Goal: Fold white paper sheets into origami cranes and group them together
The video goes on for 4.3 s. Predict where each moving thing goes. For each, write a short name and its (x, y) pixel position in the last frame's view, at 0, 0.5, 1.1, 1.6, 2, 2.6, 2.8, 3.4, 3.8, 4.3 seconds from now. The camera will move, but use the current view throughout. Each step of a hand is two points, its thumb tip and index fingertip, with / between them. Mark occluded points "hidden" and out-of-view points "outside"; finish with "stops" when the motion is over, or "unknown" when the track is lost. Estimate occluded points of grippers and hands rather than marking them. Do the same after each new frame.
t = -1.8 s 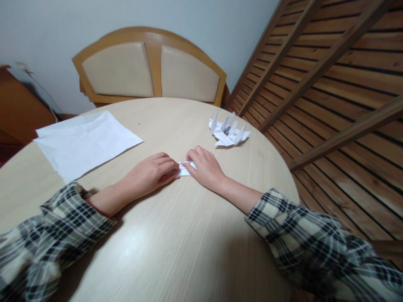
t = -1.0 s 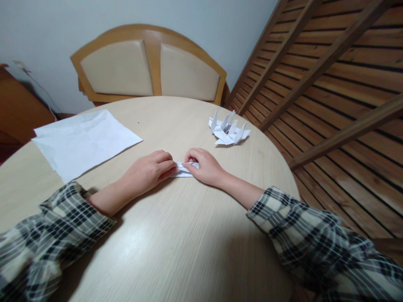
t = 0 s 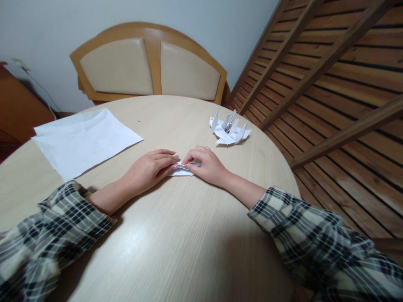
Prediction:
white partly folded origami crane: (182, 169) (181, 157) (170, 154) (175, 154) (175, 150) (175, 158) (177, 161) (183, 161) (185, 166) (179, 156)
left hand: (176, 167)/(181, 164) (169, 157)/(170, 160) (173, 151)/(176, 156) (177, 156)/(173, 155) (179, 156)/(175, 154) (181, 157)/(180, 160) (183, 161)/(181, 165) (188, 175)/(186, 178) (190, 177)/(184, 179) (184, 164)/(183, 168)
right hand: (183, 165)/(184, 167) (192, 148)/(185, 142) (183, 155)/(177, 156) (175, 157)/(182, 157) (183, 153)/(182, 157) (177, 161)/(180, 157) (177, 163)/(183, 160) (187, 145)/(195, 160) (208, 129)/(208, 141) (182, 153)/(189, 154)

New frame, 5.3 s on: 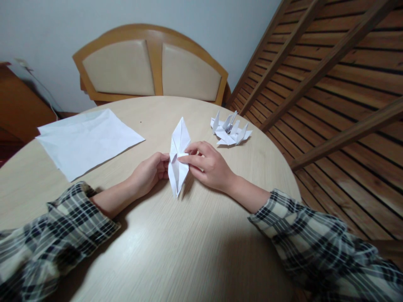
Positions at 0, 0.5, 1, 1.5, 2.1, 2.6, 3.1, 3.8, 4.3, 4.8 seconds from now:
white partly folded origami crane: (179, 157) (177, 157) (181, 155) (182, 155) (186, 149) (183, 171) (180, 168) (178, 148) (180, 147) (179, 151)
left hand: (173, 157)/(179, 163) (178, 156)/(179, 161) (182, 159)/(181, 167) (182, 161)/(182, 167) (185, 163)/(181, 170) (171, 143)/(184, 166) (180, 158)/(176, 163) (179, 157)/(178, 156) (174, 148)/(179, 155) (183, 156)/(176, 166)
right hand: (188, 163)/(177, 163) (187, 165)/(175, 160) (183, 150)/(192, 162) (185, 152)/(194, 163) (190, 148)/(195, 158) (198, 161)/(188, 159) (188, 171)/(179, 169) (186, 159)/(188, 161) (183, 158)/(189, 151) (179, 166)/(185, 161)

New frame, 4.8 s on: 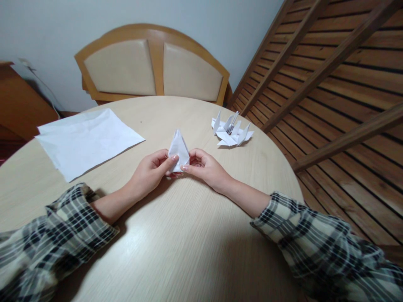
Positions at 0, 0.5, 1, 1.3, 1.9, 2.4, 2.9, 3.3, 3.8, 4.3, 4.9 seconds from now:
white partly folded origami crane: (179, 153) (186, 162) (188, 166) (179, 153) (183, 153) (183, 153) (182, 149) (184, 148) (184, 147) (184, 148) (186, 158)
left hand: (183, 157)/(176, 168) (187, 163)/(182, 173) (192, 168)/(185, 176) (181, 155)/(179, 164) (181, 159)/(170, 157) (181, 156)/(177, 162) (187, 168)/(182, 160) (183, 163)/(182, 160) (182, 162)/(178, 147) (182, 161)/(178, 145) (185, 162)/(178, 171)
right hand: (178, 168)/(185, 163) (185, 157)/(186, 169) (192, 147)/(189, 162) (186, 160)/(185, 161) (182, 166)/(187, 161) (185, 163)/(186, 159) (184, 162)/(186, 158) (190, 156)/(191, 154) (189, 156)/(195, 148) (187, 158)/(191, 146) (186, 156)/(192, 165)

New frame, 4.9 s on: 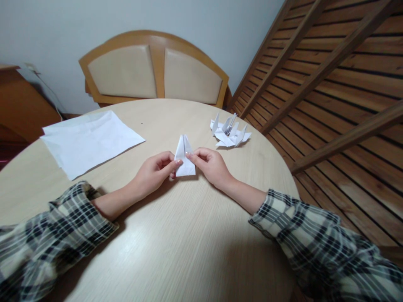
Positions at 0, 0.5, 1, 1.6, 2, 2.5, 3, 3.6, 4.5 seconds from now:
white partly folded origami crane: (184, 157) (186, 160) (181, 148) (181, 146) (181, 154) (181, 156) (181, 157) (182, 158) (183, 160)
left hand: (183, 161)/(176, 170) (187, 168)/(183, 169) (183, 162)/(181, 161) (182, 163)/(182, 160) (181, 163)/(180, 162) (179, 161)/(180, 160) (182, 162)/(180, 162) (183, 163)/(177, 167) (183, 163)/(179, 168)
right hand: (184, 155)/(190, 164) (185, 154)/(191, 162) (185, 160)/(191, 150) (185, 161)/(181, 151) (191, 162)/(180, 161) (189, 161)/(181, 160) (190, 163)/(181, 164) (182, 157)/(191, 146) (183, 159)/(191, 166)

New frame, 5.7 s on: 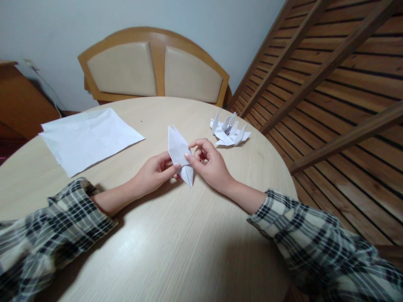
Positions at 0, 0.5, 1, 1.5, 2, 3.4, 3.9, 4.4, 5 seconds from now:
white partly folded origami crane: (181, 155) (181, 155) (180, 157) (181, 156) (181, 158) (184, 164) (194, 180) (193, 189) (196, 190)
left hand: (185, 167)/(184, 164) (180, 161)/(182, 160) (180, 159)/(180, 162) (176, 159)/(181, 158) (182, 160)/(179, 165) (182, 162)/(177, 168) (178, 156)/(178, 164) (178, 163)/(181, 159) (179, 166)/(179, 164)
right hand: (185, 156)/(189, 150) (184, 158)/(183, 152) (187, 158)/(179, 159) (189, 159)/(178, 162) (190, 159)/(180, 165) (183, 156)/(185, 157) (183, 156)/(184, 166) (175, 171)/(179, 179) (176, 172)/(176, 177)

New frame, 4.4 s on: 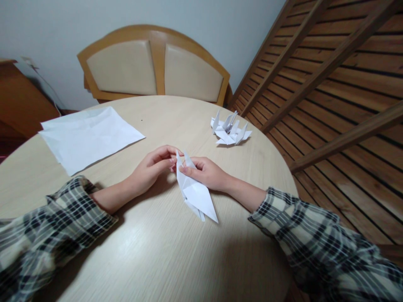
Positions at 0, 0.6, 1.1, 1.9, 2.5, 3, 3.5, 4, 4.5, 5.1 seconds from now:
left hand: (179, 161)/(181, 158) (180, 165)/(179, 162) (180, 168)/(181, 164) (178, 166)/(181, 167) (180, 165)/(181, 167) (180, 165)/(181, 167) (183, 169)/(180, 165) (180, 163)/(180, 166) (180, 163)/(177, 168) (182, 161)/(178, 162)
right hand: (175, 170)/(179, 178) (176, 170)/(177, 176) (176, 171)/(178, 179) (176, 171)/(177, 178) (178, 171)/(175, 179) (178, 170)/(176, 179) (177, 171)/(177, 180) (175, 166)/(186, 175) (178, 161)/(186, 172) (183, 155)/(186, 165)

